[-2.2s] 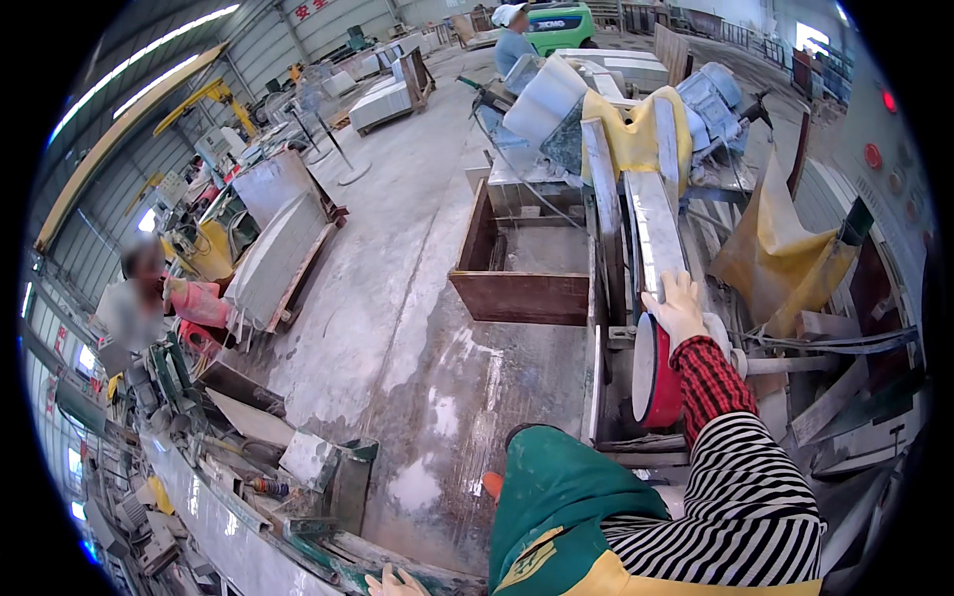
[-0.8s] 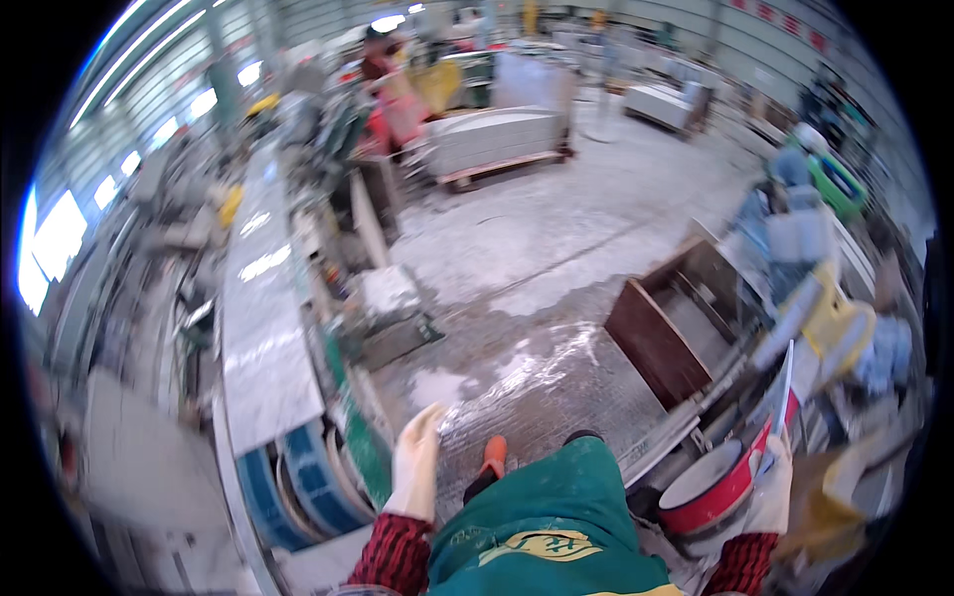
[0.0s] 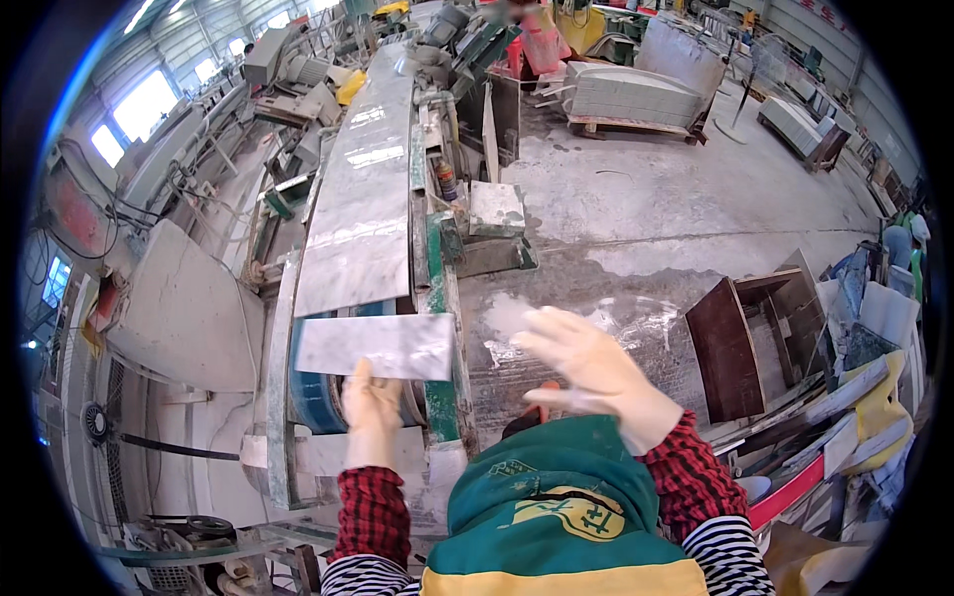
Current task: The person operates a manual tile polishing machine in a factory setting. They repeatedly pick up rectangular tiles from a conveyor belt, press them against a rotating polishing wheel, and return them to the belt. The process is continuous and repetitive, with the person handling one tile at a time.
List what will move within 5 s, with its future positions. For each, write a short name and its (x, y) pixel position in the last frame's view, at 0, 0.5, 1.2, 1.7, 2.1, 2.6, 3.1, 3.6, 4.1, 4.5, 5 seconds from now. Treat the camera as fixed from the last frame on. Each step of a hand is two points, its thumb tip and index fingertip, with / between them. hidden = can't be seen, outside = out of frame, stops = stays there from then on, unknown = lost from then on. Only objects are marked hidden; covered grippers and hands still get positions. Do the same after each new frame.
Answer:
rectangular gray marble tile: (374, 346) (350, 326) (350, 320) (354, 319) (356, 301) stops
left hand: (366, 359)/(369, 351) (342, 336)/(346, 335) (343, 326)/(355, 325) (348, 324)/(361, 342) (366, 350)/(363, 343) (449, 345)/(448, 316) (469, 345)/(459, 319) stops
right hand: (540, 389)/(528, 338) (710, 385)/(715, 361) (715, 404)/(721, 385) (725, 417)/(730, 402) (792, 474)/(803, 467) (782, 490)/(794, 488) (782, 488)/(793, 488) (776, 491)/(788, 492) (772, 495)/(784, 494) (767, 498)/(781, 497) (761, 501)/(776, 502)

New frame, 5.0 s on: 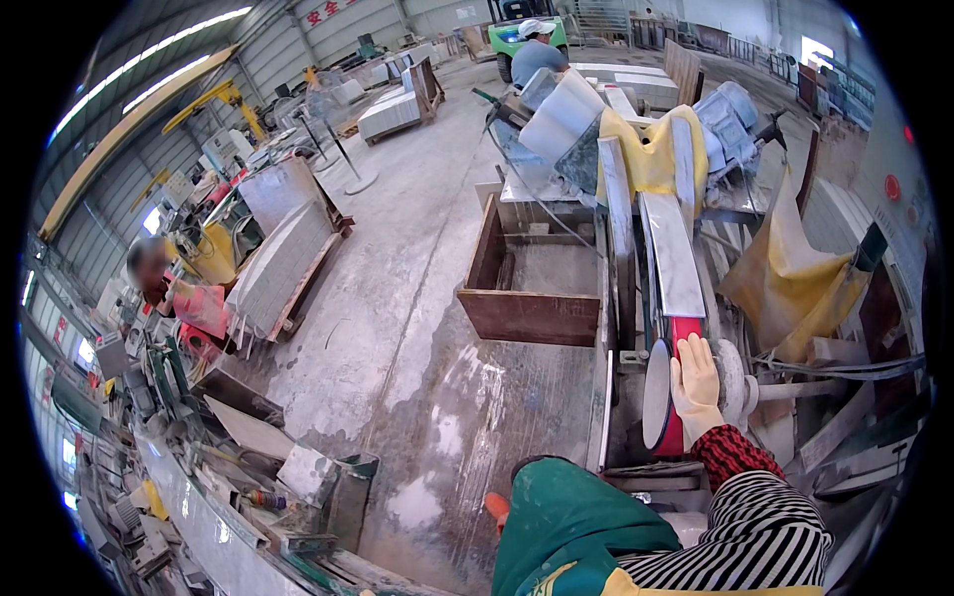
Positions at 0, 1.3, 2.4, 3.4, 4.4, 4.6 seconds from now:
rectangular gray marble tile: (678, 271) (676, 281) (681, 289) outside outside outside
left hand: outside/(366, 592) outside/(371, 591) outside/(374, 592) outside outside outside
right hand: (676, 361)/(686, 342) (662, 321)/(676, 294) (673, 334)/(680, 297) (426, 562)/(384, 554) (561, 383)/(550, 370) (571, 386)/(560, 374)

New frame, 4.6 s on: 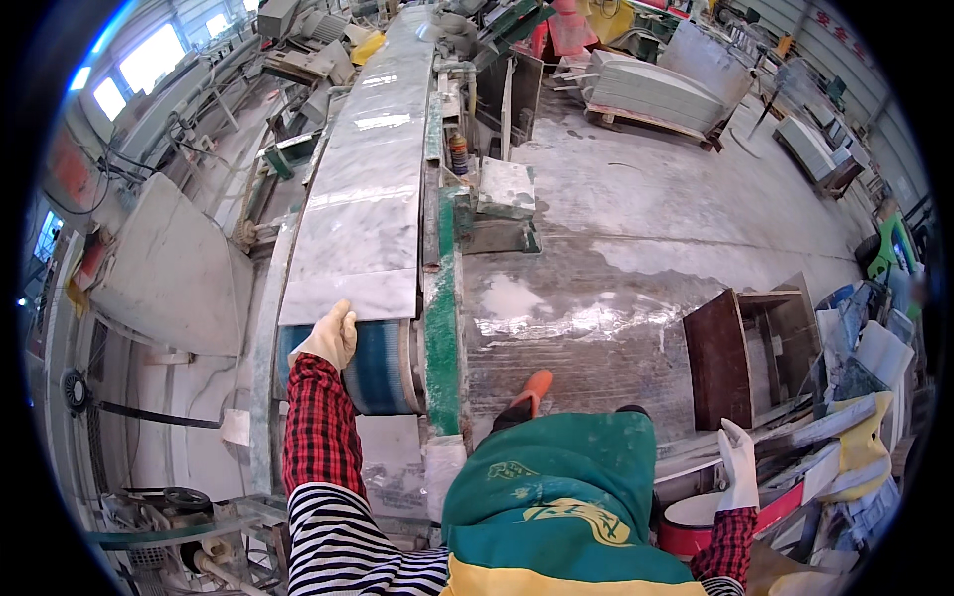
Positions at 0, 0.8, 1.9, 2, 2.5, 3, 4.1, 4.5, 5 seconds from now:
rectangular gray marble tile: (349, 298) (367, 271) stops
left hand: (339, 306)/(349, 309) (440, 322)/(439, 295) (465, 332)/(467, 319) (478, 335)/(474, 320) stops
right hand: (720, 434)/(724, 420) (772, 495)/(785, 493) (749, 502)/(761, 502) (746, 498)/(759, 498) (747, 502)/(758, 503) (743, 503)/(756, 504) (730, 510)/(746, 508) unknown

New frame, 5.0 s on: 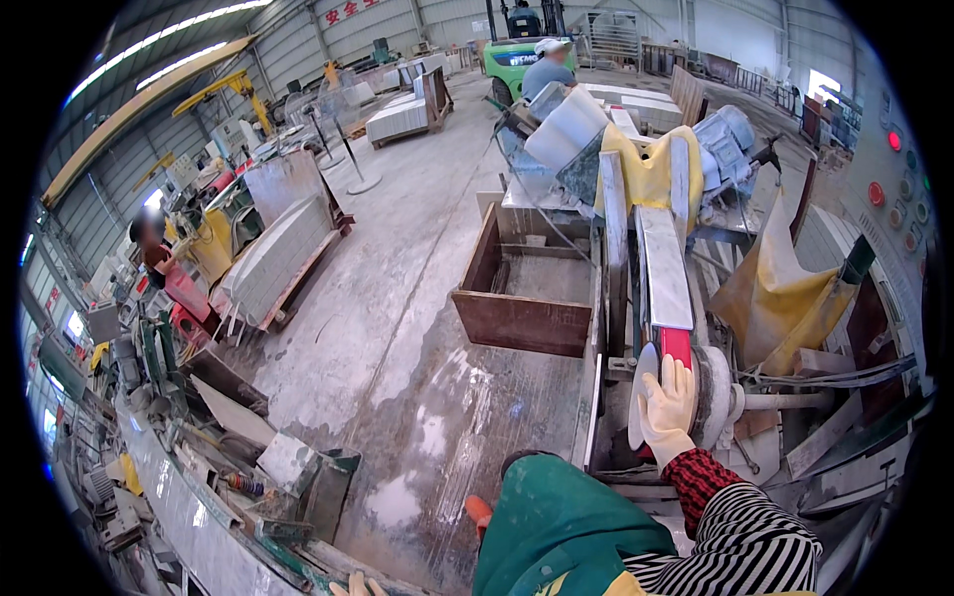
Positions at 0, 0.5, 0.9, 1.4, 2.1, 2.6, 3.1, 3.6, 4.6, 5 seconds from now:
rectangular gray marble tile: (668, 282) (677, 288) (677, 295) (658, 351) (559, 362) outside outside outside outside outside
left hand: (374, 582)/(360, 574) (372, 582)/(361, 574) (373, 582)/(364, 576) (357, 580)/(335, 587) (381, 567)/(377, 549) outside outside outside (333, 584)/(312, 572) (372, 575)/(353, 564)
right hand: (647, 397)/(651, 378) (652, 321)/(664, 304) (649, 330)/(661, 308) (650, 397)/(668, 367) (625, 384)/(617, 333) outside (501, 399)/(478, 378) (617, 352)/(611, 337) (657, 320)/(664, 300) (656, 329)/(664, 307)

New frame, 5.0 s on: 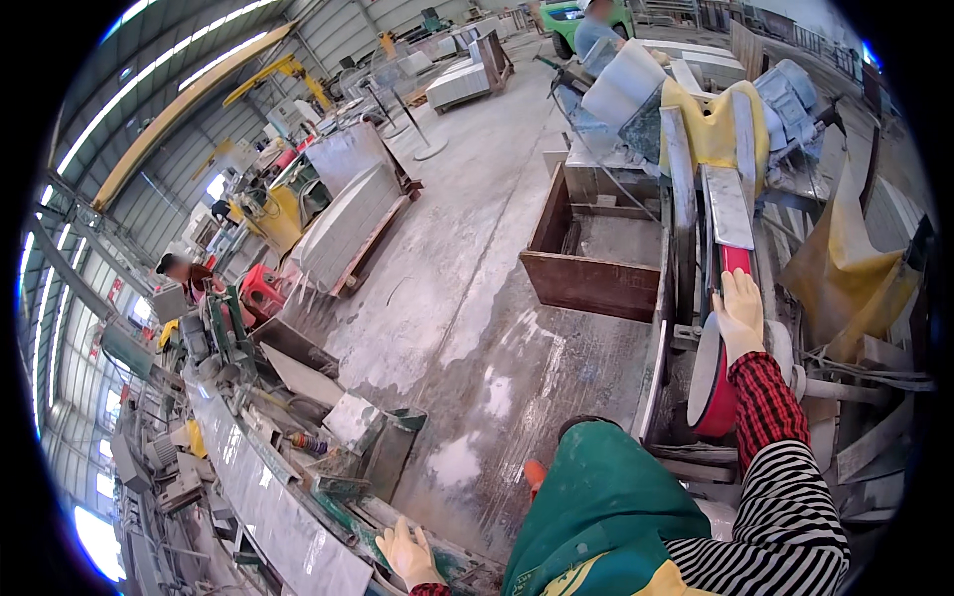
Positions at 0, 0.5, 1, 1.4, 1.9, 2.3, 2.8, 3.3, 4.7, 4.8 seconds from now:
rectangular gray marble tile: (729, 209) (729, 209) (729, 209) (729, 209) (729, 209) (729, 209) (729, 209) (729, 209) (734, 260) (735, 261)
left hand: (417, 533)/(400, 522) (419, 534)/(406, 526) (419, 534)/(410, 527) (418, 533)/(412, 528) (418, 536)/(412, 529) (416, 537)/(409, 530) (419, 535)/(411, 530) (419, 535)/(412, 530) (406, 532)/(382, 530) (406, 533)/(388, 525)
right hand: (720, 297)/(728, 275) (718, 309)/(727, 283) (718, 316)/(727, 291) (720, 320)/(729, 297) (720, 330)/(728, 305) (719, 338)/(726, 312) (718, 348)/(725, 321) (716, 357)/(722, 331) (711, 293)/(723, 269) (711, 297)/(720, 274)

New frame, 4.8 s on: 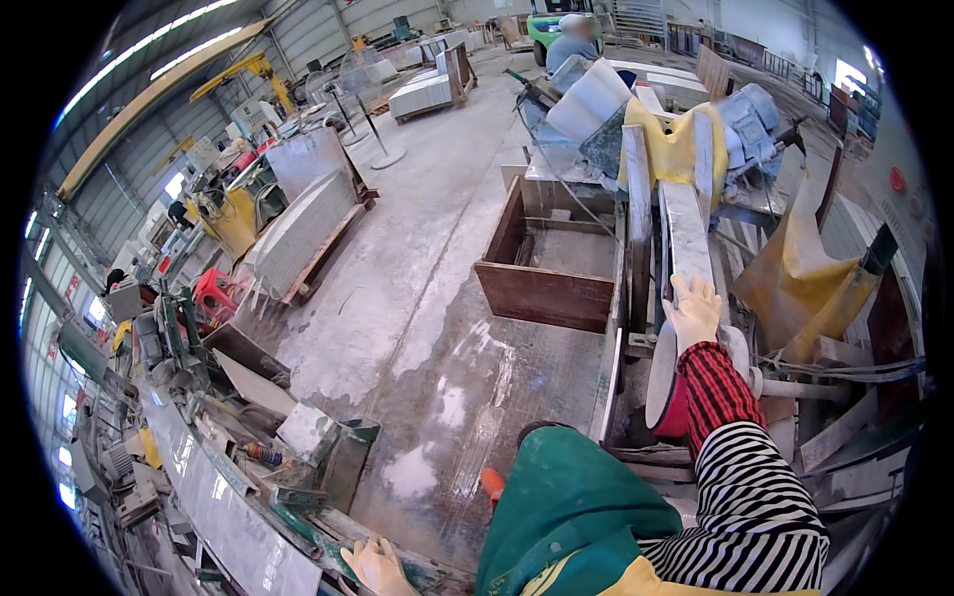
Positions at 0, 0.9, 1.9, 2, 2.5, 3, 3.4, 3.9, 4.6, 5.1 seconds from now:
rectangular gray marble tile: (692, 268) (685, 299) outside outside outside outside outside outside outside outside
left hand: (371, 545)/(352, 537) (370, 541)/(358, 535) outside outside outside outside outside outside outside outside/(314, 595)
right hand: (668, 304)/(677, 281) (682, 343)/(699, 301) (395, 579)/(343, 577) (402, 549)/(352, 538) (545, 336)/(538, 315) (598, 333)/(596, 317) (602, 344)/(600, 329) (610, 337)/(606, 323) (633, 349)/(630, 338) (697, 288)/(700, 275)

